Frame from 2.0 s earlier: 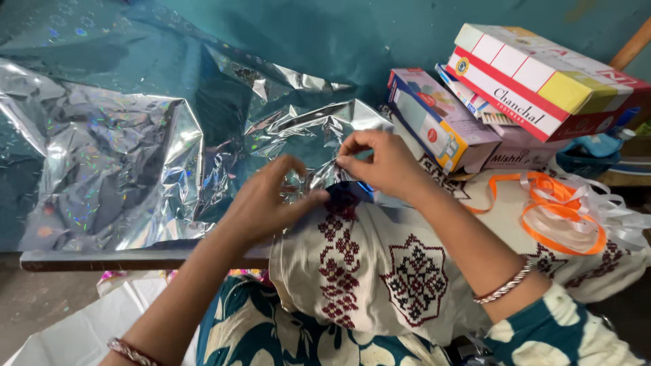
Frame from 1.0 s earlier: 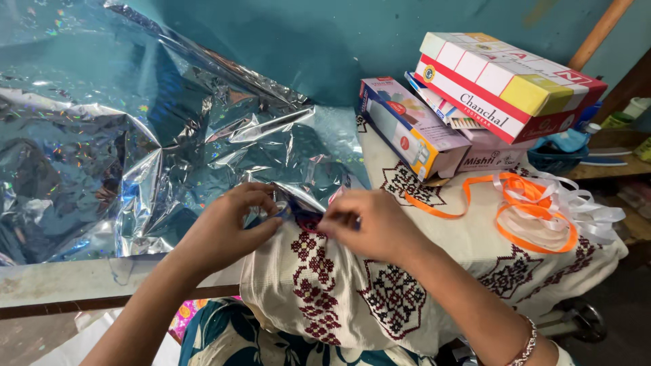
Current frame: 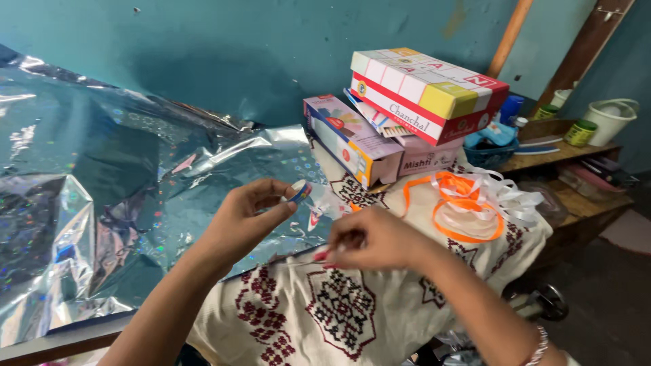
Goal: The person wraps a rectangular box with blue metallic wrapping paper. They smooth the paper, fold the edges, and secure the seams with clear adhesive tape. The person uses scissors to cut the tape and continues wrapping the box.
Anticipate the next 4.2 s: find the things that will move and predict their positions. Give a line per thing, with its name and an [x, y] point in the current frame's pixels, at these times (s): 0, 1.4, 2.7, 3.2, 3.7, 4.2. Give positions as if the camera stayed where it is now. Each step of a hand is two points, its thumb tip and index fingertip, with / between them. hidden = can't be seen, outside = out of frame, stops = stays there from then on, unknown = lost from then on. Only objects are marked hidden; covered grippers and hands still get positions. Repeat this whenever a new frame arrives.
blue and silver metallic wrapping paper: [132, 203] [177, 215] [189, 197] stops
red and white Chanchal shoebox: [427, 94] [427, 94] [424, 95] [418, 99] [414, 106] [405, 118]
small roll of clear tape: [301, 191] hidden [402, 218] stops
red-handled scissors: [328, 254] [428, 219] stops
left hand: [291, 209]/[294, 198] [331, 245]/[320, 236] [326, 165]/[298, 154] [401, 98]/[378, 110] [425, 94]/[377, 114] [382, 96]/[361, 109]
right hand: [332, 265]/[334, 255] [370, 239]/[361, 219] [411, 125]/[418, 106] [449, 90]/[452, 90] [467, 93]/[473, 100] [461, 99]/[445, 113]

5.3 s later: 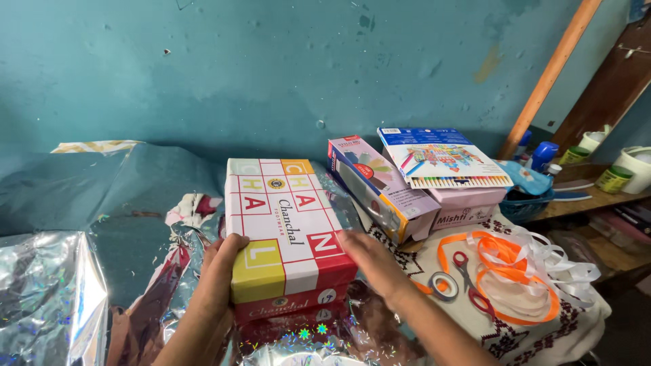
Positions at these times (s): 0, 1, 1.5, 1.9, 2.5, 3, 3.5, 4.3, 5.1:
blue and silver metallic wrapping paper: [173, 269] [163, 260] [154, 264] [142, 271] [97, 275] [100, 278] [119, 271] [121, 246] [124, 247]
red and white Chanchal shoebox: [287, 232] [286, 232] [274, 236] [242, 244] [230, 242] [240, 240] [262, 237] [251, 236] [251, 236]
left hand: [241, 235]/[239, 236] [244, 236]/[238, 238] [230, 242]/[210, 242] [192, 249]/[194, 243] [185, 250]/[200, 248] [194, 246]/[205, 245] [218, 247]/[232, 251] [324, 189]/[301, 168] [273, 170]/[274, 171]
right hand: [347, 237]/[335, 241] [344, 215]/[345, 215] [350, 209]/[352, 207] [364, 202]/[364, 198] [295, 197]/[295, 196] [318, 210]/[327, 205] [341, 209]/[344, 199] [290, 221]/[299, 204] [311, 278]/[306, 256]

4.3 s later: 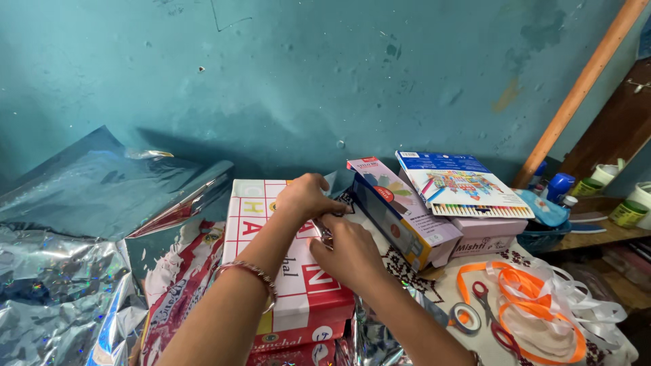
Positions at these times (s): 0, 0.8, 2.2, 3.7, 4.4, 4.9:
blue and silver metallic wrapping paper: [148, 259] [150, 259] [150, 246] [155, 236] [146, 242] [149, 243]
left hand: [346, 213]/[322, 189] [294, 190]/[294, 191] [297, 186]/[292, 183] [297, 183]/[287, 176] [328, 225]/[312, 202] [334, 221]/[322, 194]
right hand: [314, 244]/[322, 227] [336, 305]/[331, 282] [312, 209]/[310, 197] [303, 277]/[317, 240] [298, 277]/[315, 244] [306, 287]/[318, 248]

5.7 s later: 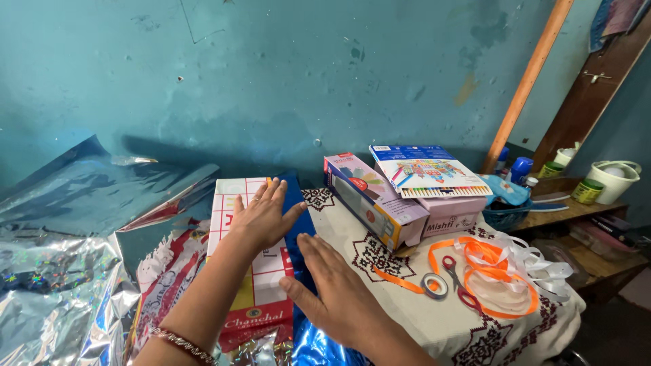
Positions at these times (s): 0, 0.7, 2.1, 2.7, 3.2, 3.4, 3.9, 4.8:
blue and silver metallic wrapping paper: [127, 254] [134, 260] [179, 266] stops
small roll of clear tape: [434, 286] [434, 286] [427, 263] [411, 241] [417, 242] [414, 244] [419, 251] [417, 258]
left hand: [303, 207]/[280, 181] [306, 233]/[292, 206] [417, 261]/[399, 242] [404, 236]/[409, 221] [406, 234]/[408, 223] [403, 239]/[406, 231] [413, 247]/[410, 238] [409, 256]/[413, 247]
right hand: [284, 284]/[305, 239] [292, 302]/[304, 254] [433, 275]/[432, 265] [430, 251]/[417, 243] [429, 259]/[416, 243] [432, 255]/[416, 247] [436, 257]/[425, 251] [432, 266]/[418, 260]

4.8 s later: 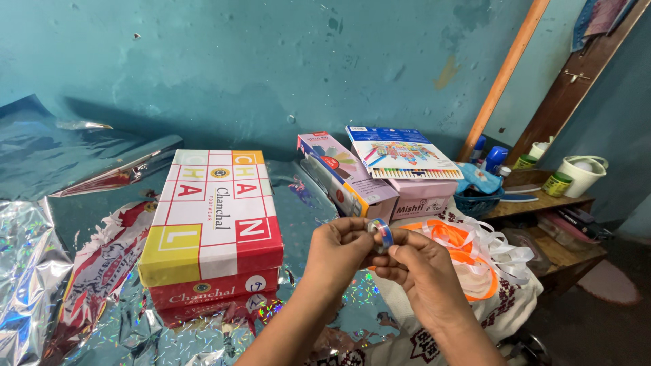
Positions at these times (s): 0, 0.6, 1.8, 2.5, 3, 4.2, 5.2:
small roll of clear tape: [379, 236] [377, 244] [384, 249] [385, 248] [382, 247] [377, 247] [369, 241]
left hand: [373, 234]/[378, 227] [366, 224]/[370, 226] [380, 234]/[382, 232] [378, 234]/[381, 232] [379, 239]/[381, 234] [374, 257]/[371, 254] [376, 255]/[369, 247]
right hand: [395, 245]/[382, 240] [388, 256]/[380, 237] [402, 247]/[388, 253] [402, 255]/[391, 257] [395, 256]/[384, 253] [396, 243]/[392, 232] [383, 249]/[391, 238]

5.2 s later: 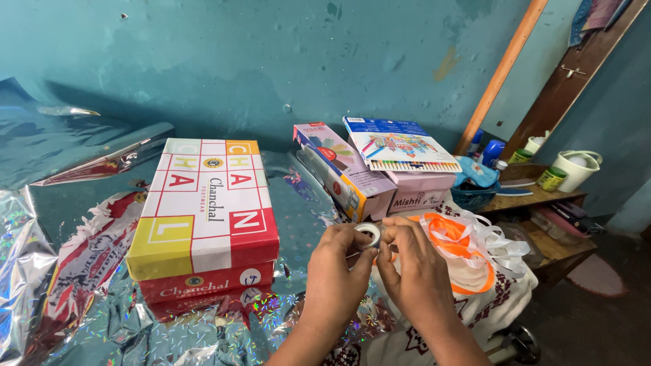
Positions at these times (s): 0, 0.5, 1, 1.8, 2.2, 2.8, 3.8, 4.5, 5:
small roll of clear tape: [366, 237] [374, 237] [339, 241] [353, 239] [358, 245] [371, 251] [382, 263] [377, 255] [373, 256]
left hand: [373, 250]/[366, 242] [376, 251]/[372, 239] [345, 245]/[340, 247] [359, 254]/[352, 242] [356, 260]/[352, 250] [376, 248]/[363, 251] [391, 238]/[389, 234] [374, 232]/[372, 230] [366, 232]/[365, 234]
right hand: [381, 245]/[389, 233] [387, 242]/[394, 241] [404, 232]/[394, 226] [371, 244]/[371, 241] [379, 241]/[374, 234] [390, 235]/[391, 230] [423, 261]/[423, 259] [418, 275]/[413, 231] [430, 273]/[440, 239]

